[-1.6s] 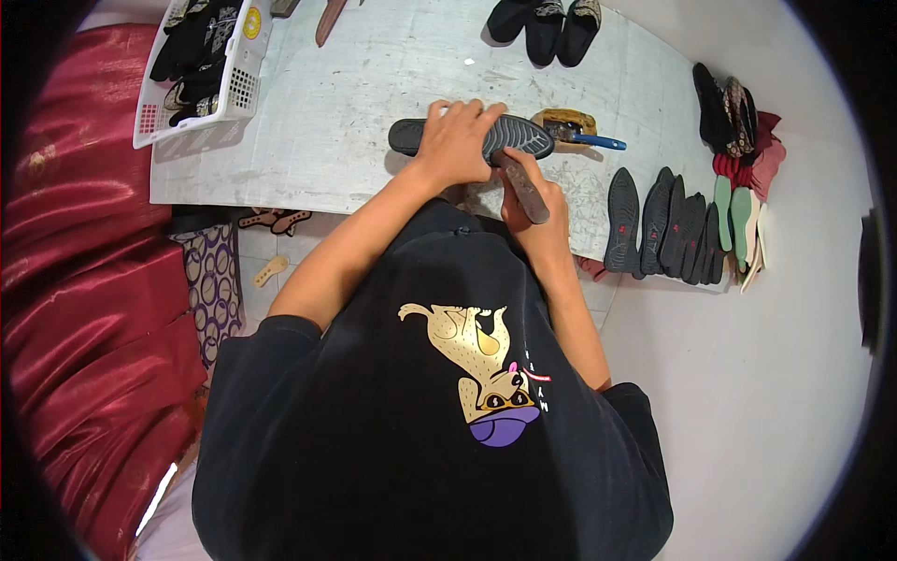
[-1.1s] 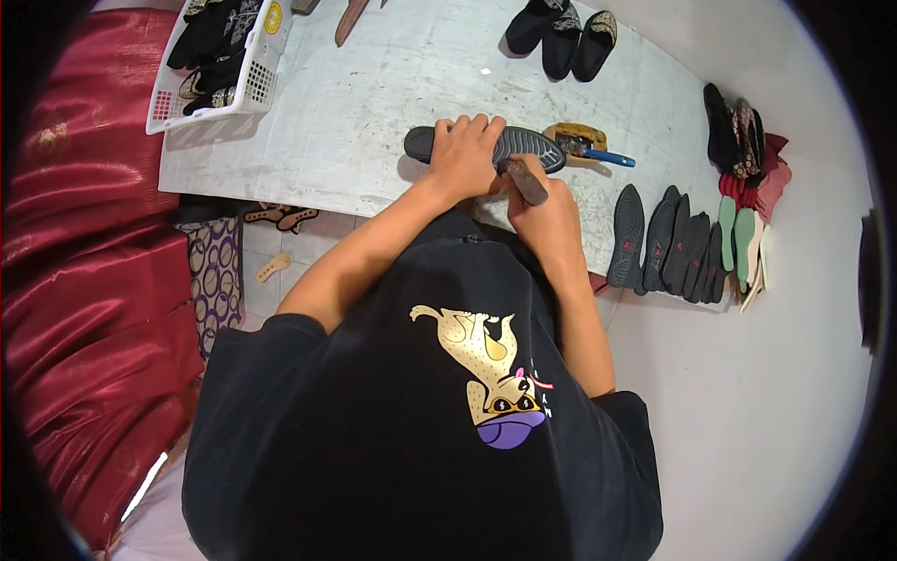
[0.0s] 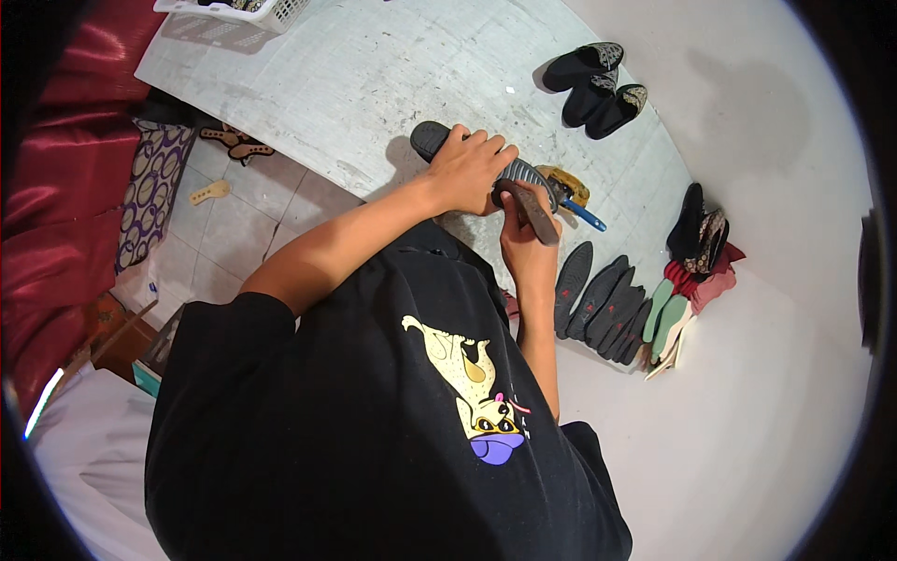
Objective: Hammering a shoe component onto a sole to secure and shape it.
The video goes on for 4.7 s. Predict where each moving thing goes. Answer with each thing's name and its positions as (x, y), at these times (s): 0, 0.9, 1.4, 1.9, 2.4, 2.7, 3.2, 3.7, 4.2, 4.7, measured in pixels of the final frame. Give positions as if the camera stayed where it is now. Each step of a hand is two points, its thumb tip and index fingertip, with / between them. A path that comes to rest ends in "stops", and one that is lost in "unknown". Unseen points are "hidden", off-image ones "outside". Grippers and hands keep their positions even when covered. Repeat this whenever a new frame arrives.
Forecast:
flat rusty metal tool: (534, 213) (543, 180) (538, 168) (542, 184) (539, 180) (524, 180) (536, 185) (529, 198) (525, 213) (518, 227)
left hand: (493, 195)/(509, 150) (493, 205)/(521, 155) (475, 190)/(507, 152) (468, 188)/(505, 152) (462, 190)/(501, 155) (459, 190)/(498, 159) (467, 195)/(515, 160) stops
right hand: (508, 191)/(517, 182) (518, 171)/(526, 163) (511, 163)/(519, 170) (521, 164)/(526, 172) (512, 161)/(521, 168) (502, 161)/(511, 168) (508, 170)/(513, 174) (504, 178)/(513, 184) (502, 196)/(510, 203) (501, 200)/(512, 204)

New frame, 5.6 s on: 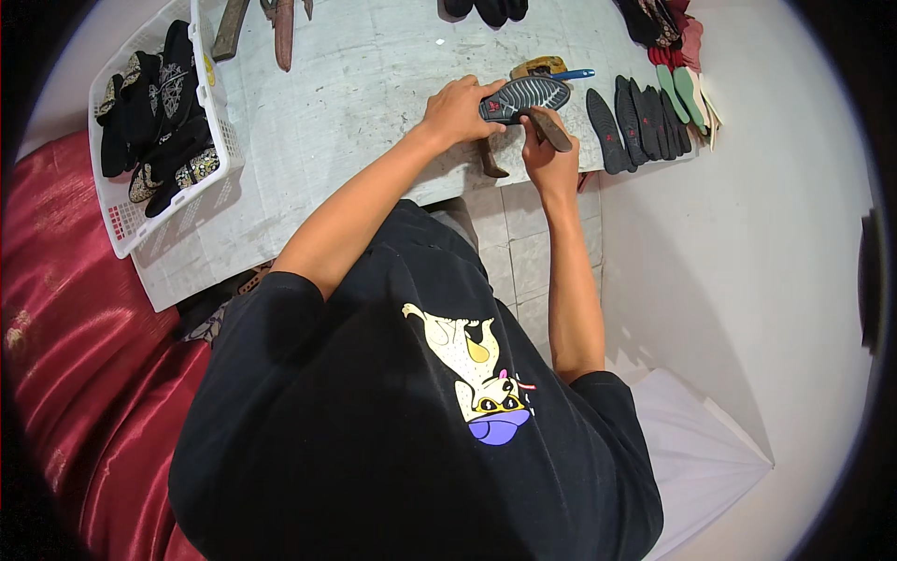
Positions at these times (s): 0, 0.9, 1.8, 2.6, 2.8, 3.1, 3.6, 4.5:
flat rusty metal tool: (548, 129) (536, 105) (528, 92) (523, 91) (522, 94) (516, 90) (524, 92) (515, 85)
left hand: (500, 131)/(501, 80) (495, 130)/(493, 87) (487, 135)/(476, 93) (485, 130)/(476, 90) (485, 132)/(476, 90) (480, 131)/(468, 85) (484, 127)/(467, 88) (493, 122)/(477, 85)
right hand: (524, 118)/(529, 111) (515, 109)/(524, 110) (504, 98)/(512, 97) (504, 100)/(507, 95) (504, 102)/(506, 96) (499, 103)/(501, 97) (512, 108)/(511, 100) (504, 101)/(504, 94)

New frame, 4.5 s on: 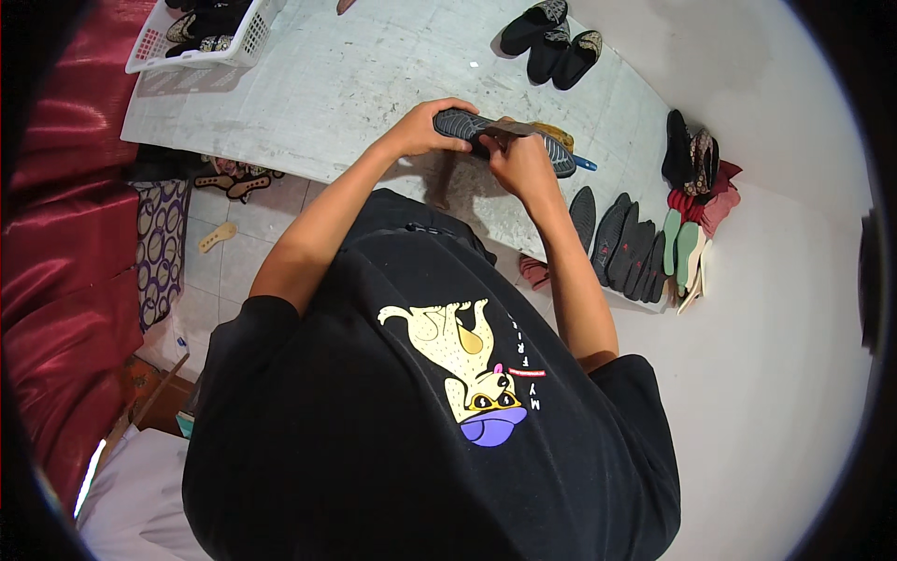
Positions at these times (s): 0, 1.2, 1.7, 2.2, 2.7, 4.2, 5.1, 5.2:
black shoe with ribbed sole: (500, 139) (515, 144) (513, 147) (520, 150) stops
flat rusty metal tool: (506, 129) (523, 138) (525, 153) (517, 139) (521, 143) (519, 120) (498, 147) (500, 136)
left hand: (467, 153)/(476, 115) (490, 162)/(498, 127) (491, 164)/(495, 128) (491, 162)/(500, 129) (490, 165)/(493, 124) stops
right hand: (485, 137)/(492, 133) (499, 133)/(504, 132) (501, 147)/(508, 139) (494, 133)/(500, 127) (494, 138)/(501, 133) (490, 121)/(496, 117) (478, 143)/(484, 136) (479, 138)/(486, 133)

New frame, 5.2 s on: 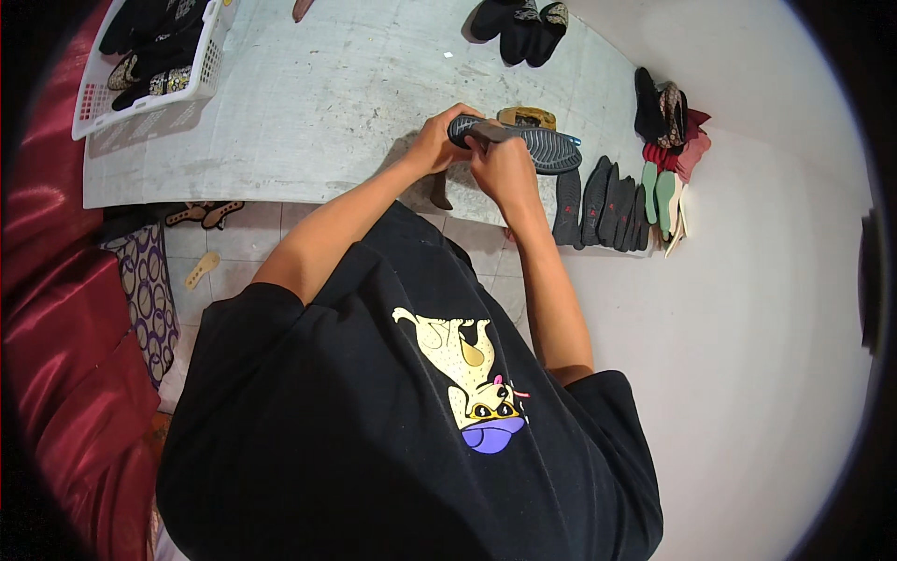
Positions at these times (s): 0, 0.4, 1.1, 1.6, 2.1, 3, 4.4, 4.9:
flat rusty metal tool: (493, 132) (490, 132) (503, 132) (508, 124) (509, 139) (517, 129) (512, 125) (509, 141)
right hand: (473, 137)/(478, 130) (469, 133)/(474, 124) (482, 127)/(484, 118) (484, 125)/(489, 119) (483, 142)/(486, 135) (493, 127)/(498, 120) (493, 130)/(498, 125) (490, 143)/(495, 137)

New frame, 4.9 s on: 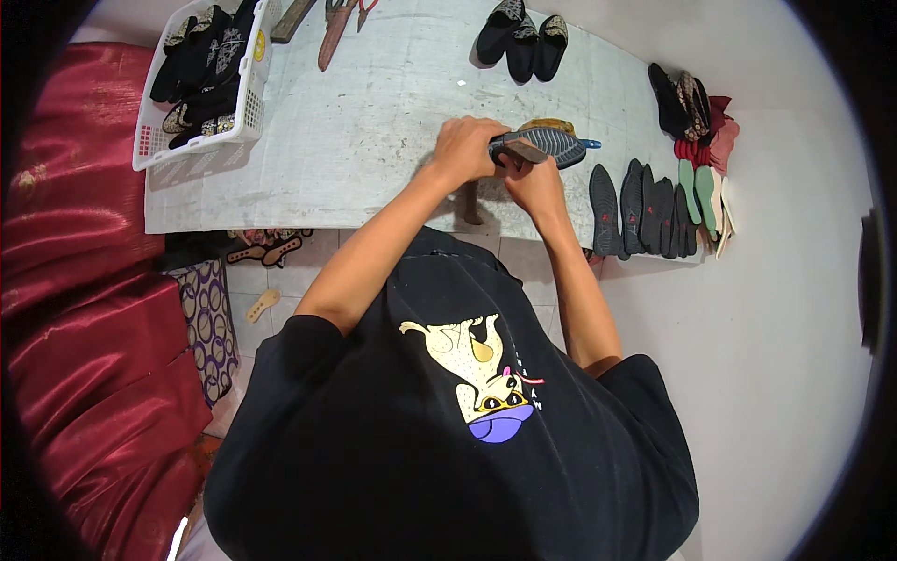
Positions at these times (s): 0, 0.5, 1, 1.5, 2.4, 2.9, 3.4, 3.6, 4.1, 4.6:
black shoe with ribbed sole: (513, 146) (511, 147) (510, 147) (506, 147) (504, 146) (499, 148) (499, 148) (499, 149) (493, 152) (488, 151)
flat rusty metal tool: (523, 149) (526, 138) (527, 153) (518, 143) (527, 167) (529, 168) (518, 164) (525, 172) (533, 152) (528, 149)
left hand: (502, 165)/(508, 129) (495, 167)/(503, 134) (489, 164)/(498, 133) (491, 163)/(501, 129) (495, 172)/(504, 131) (490, 172)/(494, 131) (494, 172)/(492, 137) (494, 176)/(491, 139) (493, 180)/(487, 140) (487, 178)/(481, 139)
right hand: (504, 154)/(509, 148) (509, 146)/(512, 142) (505, 151)/(510, 147) (505, 144)/(512, 139) (513, 167)/(514, 158) (510, 168)/(512, 158) (503, 169)/(506, 150) (509, 174)/(509, 149) (517, 151)/(517, 136) (516, 151)/(514, 135)

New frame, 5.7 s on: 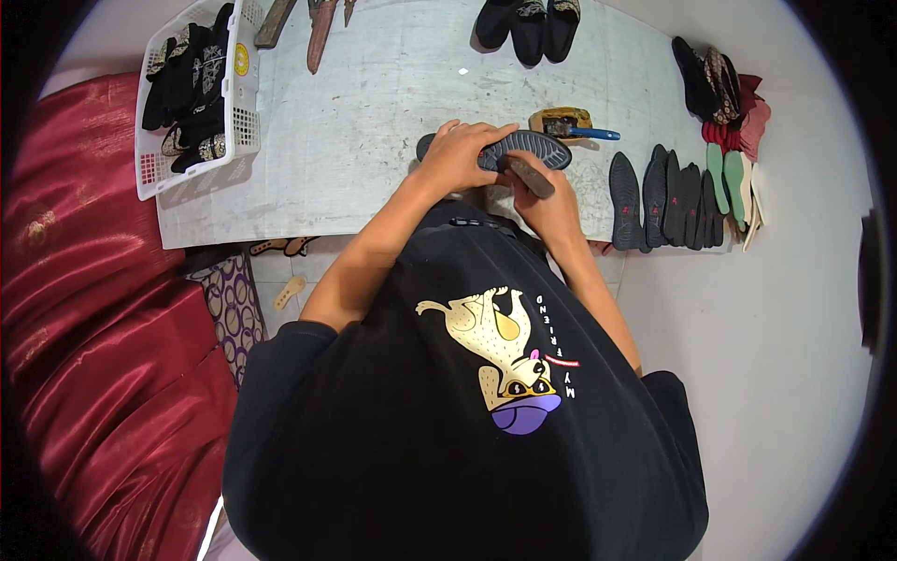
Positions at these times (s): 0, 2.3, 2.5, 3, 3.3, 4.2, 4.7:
flat rusty metal tool: (528, 175) (536, 152) (535, 150) (538, 164) (535, 166) (541, 181) (539, 153)
right hand: (515, 174)/(510, 153) (519, 148)/(518, 133) (516, 150)/(517, 134) (524, 166)/(521, 150) (515, 178)/(513, 161) (527, 178)/(525, 161) (522, 157)/(523, 140)

